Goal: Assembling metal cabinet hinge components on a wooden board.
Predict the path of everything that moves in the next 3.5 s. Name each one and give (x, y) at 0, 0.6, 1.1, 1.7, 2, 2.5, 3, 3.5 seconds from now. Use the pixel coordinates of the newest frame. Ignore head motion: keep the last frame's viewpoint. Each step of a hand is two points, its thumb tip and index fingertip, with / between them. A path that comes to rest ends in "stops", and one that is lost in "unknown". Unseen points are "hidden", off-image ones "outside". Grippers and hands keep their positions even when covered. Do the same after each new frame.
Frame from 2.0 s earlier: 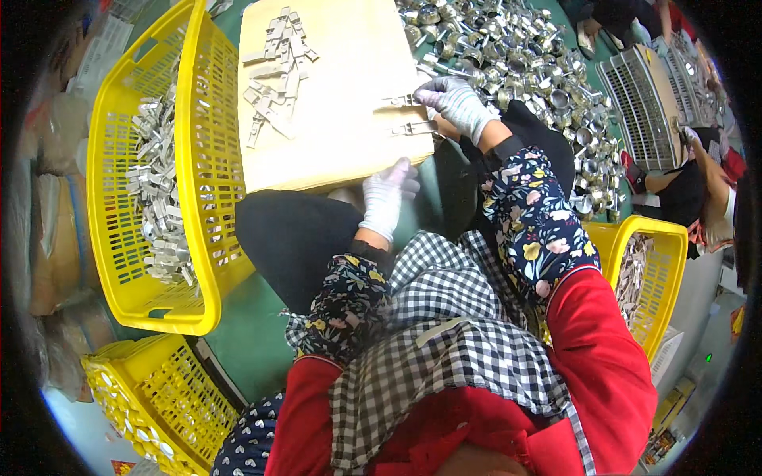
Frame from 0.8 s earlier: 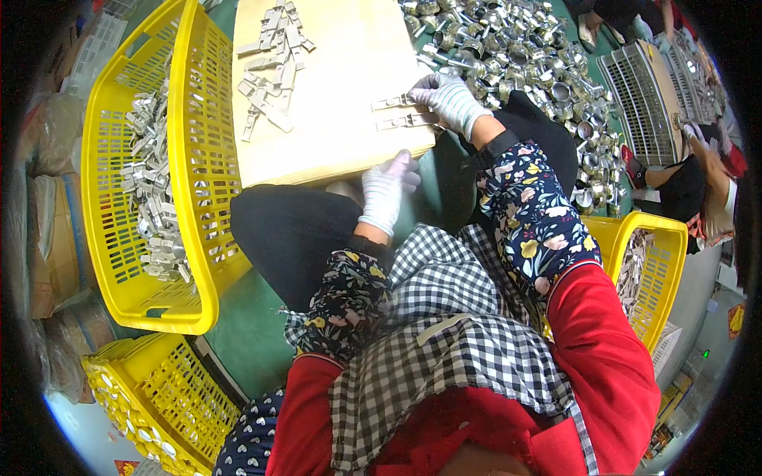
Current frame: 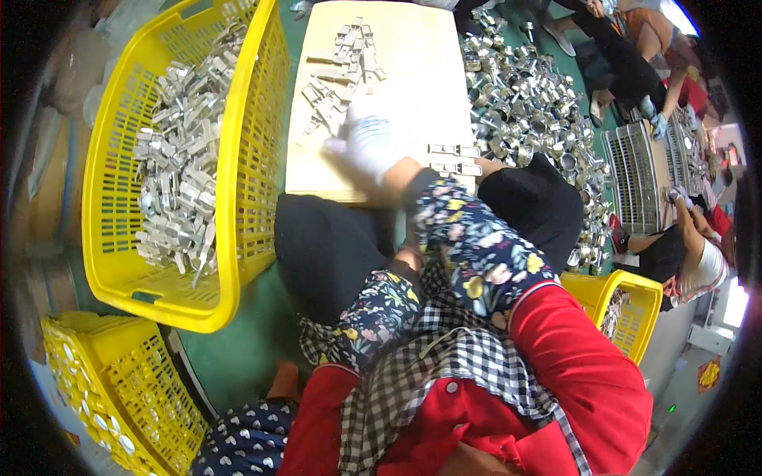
flat metal hinge clip: hidden (421, 108) (437, 127) (436, 127) (434, 129) (453, 129) stops
flat metal hinge clip: (320, 127) (320, 127) (320, 127) (320, 127) (320, 127) (320, 127) (332, 159) (466, 94)
left hand: (443, 204)/(445, 205) (440, 198)/(441, 202) (433, 194)/(432, 203) (434, 195)/(432, 202) (433, 194)/(432, 203) (431, 192)/(441, 188) (438, 182)/(441, 183) (437, 193)/(438, 201)
right hand: (334, 139)/(353, 123) (435, 113)/(434, 105) (448, 125)/(447, 123) (447, 126)/(448, 125) (448, 125)/(456, 119) (356, 125)/(349, 109) (361, 131)/(350, 123) (468, 99)/(465, 97)

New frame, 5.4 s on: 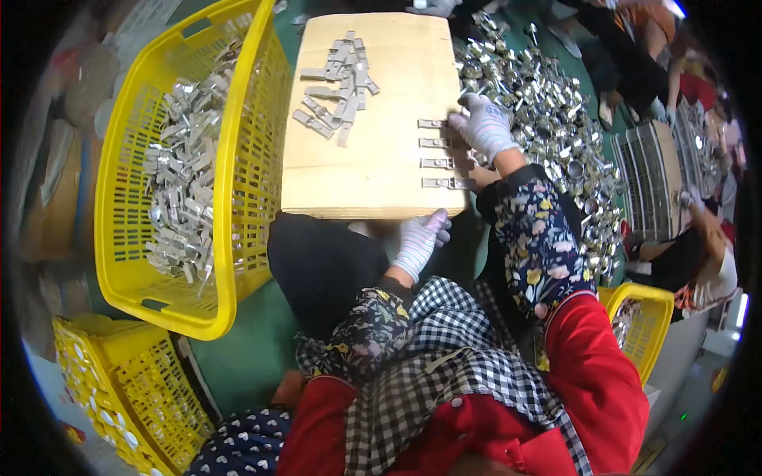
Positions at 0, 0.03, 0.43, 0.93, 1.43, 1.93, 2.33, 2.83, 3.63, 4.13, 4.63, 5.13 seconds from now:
flat metal hinge clip: hidden hidden hidden (416, 95) (429, 106) (429, 107) (433, 109) (439, 108) stops
flat metal hinge clip: hidden hidden hidden hidden hidden hidden hidden hidden hidden (358, 149) (353, 164) (352, 186)
left hand: (442, 209)/(444, 218) (444, 210)/(446, 218) (446, 221)/(447, 215) (443, 217)/(445, 225) (429, 220)/(430, 226) (428, 219)/(430, 228) (429, 220)/(430, 230) (441, 216)/(445, 227) (454, 235)/(452, 224) (439, 227)/(449, 214) (445, 217)/(450, 212) (434, 220)/(437, 218)
right hand: (451, 116)/(460, 103) (447, 113)/(454, 99) (367, 114)/(357, 106) (434, 100)/(434, 92) (440, 103)/(443, 101) (439, 103)/(440, 101) (440, 103)/(441, 103) (453, 106)/(464, 100) (350, 100)/(352, 89) (372, 144)/(383, 139) (387, 127)/(378, 114) (359, 169)/(362, 165)

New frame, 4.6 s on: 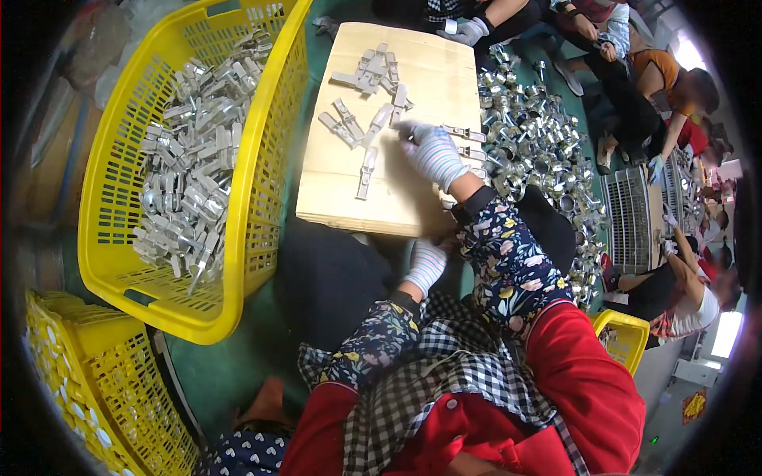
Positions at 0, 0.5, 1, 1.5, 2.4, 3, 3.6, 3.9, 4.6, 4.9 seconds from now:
flat metal hinge clip: (367, 174) (365, 196) (444, 116) (445, 118) (447, 118) (462, 116) stops
metal cup with stem: hidden hidden hidden hidden hidden hidden hidden (524, 285) (493, 294) (566, 219)
left hand: (445, 236)/(450, 233) (434, 239)/(436, 236) (435, 242)/(435, 251) (434, 243)/(431, 257) (435, 244)/(435, 256) (430, 232)/(427, 242) (398, 220)/(396, 233) (397, 225)/(392, 238) (418, 228)/(415, 240) (426, 225)/(425, 235)
right hand: (407, 142)/(399, 128) (375, 180)/(377, 176) (461, 115)/(459, 114) (456, 116)/(455, 117) (454, 117)/(458, 117) (521, 108)/(521, 106) (510, 286)/(518, 287) (518, 279)/(534, 282) (485, 286)/(499, 285) (561, 232)/(563, 212)

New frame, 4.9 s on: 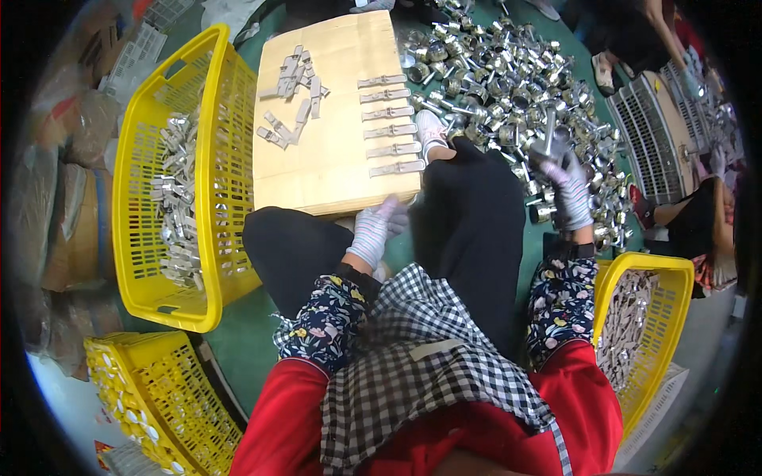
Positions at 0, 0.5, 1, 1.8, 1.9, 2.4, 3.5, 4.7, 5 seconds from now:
metal cup with stem: (548, 152) (404, 143) (405, 149) (396, 154) (389, 156) (386, 161) (394, 135) (405, 117) (407, 116)
left hand: (392, 196)/(400, 206) (422, 193)/(429, 205) (427, 194)/(433, 204) (414, 168)/(423, 182) (406, 164)/(413, 181) (398, 182)/(373, 144) (392, 140)/(384, 141) (398, 106)/(399, 107) (390, 103)/(391, 99)
right hand: (541, 168)/(546, 146) (413, 159)/(400, 119) (414, 163)/(395, 129) (421, 171)/(389, 135) (412, 168)/(383, 137) (396, 169)/(389, 140) (407, 160)/(403, 117) (402, 122)/(404, 89) (399, 125)/(405, 91)

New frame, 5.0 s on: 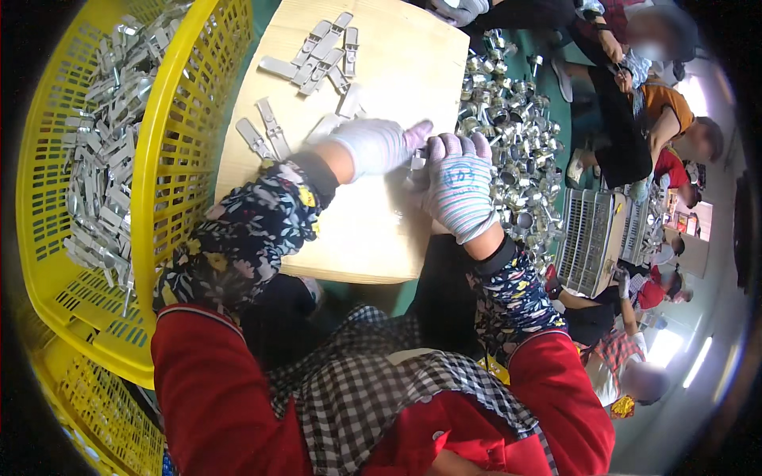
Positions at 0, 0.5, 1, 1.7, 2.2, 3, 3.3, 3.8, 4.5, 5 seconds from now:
metal cup with stem: (420, 167) (422, 145) (404, 128) hidden hidden hidden hidden (378, 157) hidden hidden
left hand: (409, 141)/(405, 130) (424, 154)/(414, 142) (416, 94)/(399, 110) (432, 65)/(406, 73) (408, 76)/(388, 86) (383, 195)/(374, 187) (366, 151)/(361, 144) (383, 124)/(361, 135) (403, 90)/(392, 82) (421, 62)/(399, 70)
right hand: (410, 176)/(436, 141) (418, 178)/(434, 133) (421, 138)/(429, 109) (416, 113)/(422, 73) (418, 128)/(423, 92) (394, 211)/(395, 204) (372, 161)/(373, 141) (390, 168)/(409, 134) (414, 142)/(417, 120) (419, 109)/(429, 91)

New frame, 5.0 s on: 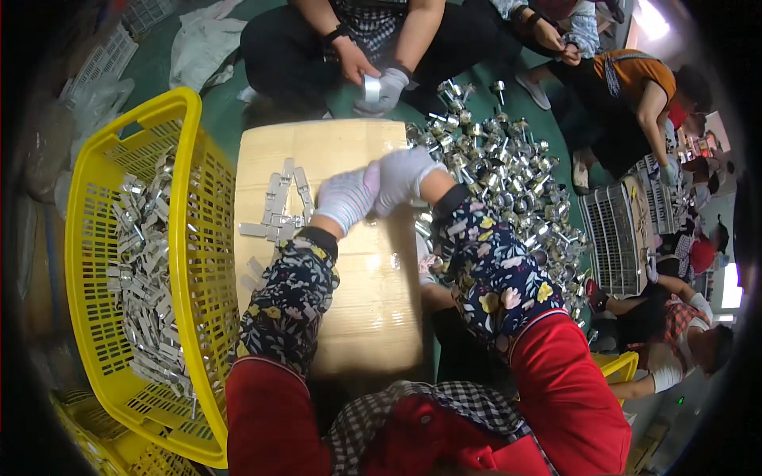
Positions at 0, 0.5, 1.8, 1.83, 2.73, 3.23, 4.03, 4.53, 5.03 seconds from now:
metal cup with stem: hidden (376, 198) (379, 213) (380, 224) (369, 352) (387, 364) (456, 397) (435, 420) (437, 443)
left hand: (375, 167)/(364, 176) (374, 166)/(365, 183) (374, 175)/(362, 188) (376, 192)/(364, 200) (365, 380)/(362, 371) (356, 385)/(373, 390) (426, 414)/(440, 405) (395, 435)/(401, 373) (392, 470)/(391, 381)
right hand: (386, 213)/(394, 188) (384, 194)/(388, 167) (397, 230)/(400, 200) (399, 238)/(402, 209) (464, 342)/(404, 340) (426, 366)/(417, 353) (508, 408)/(444, 364) (412, 471)/(437, 423) outside/(436, 442)

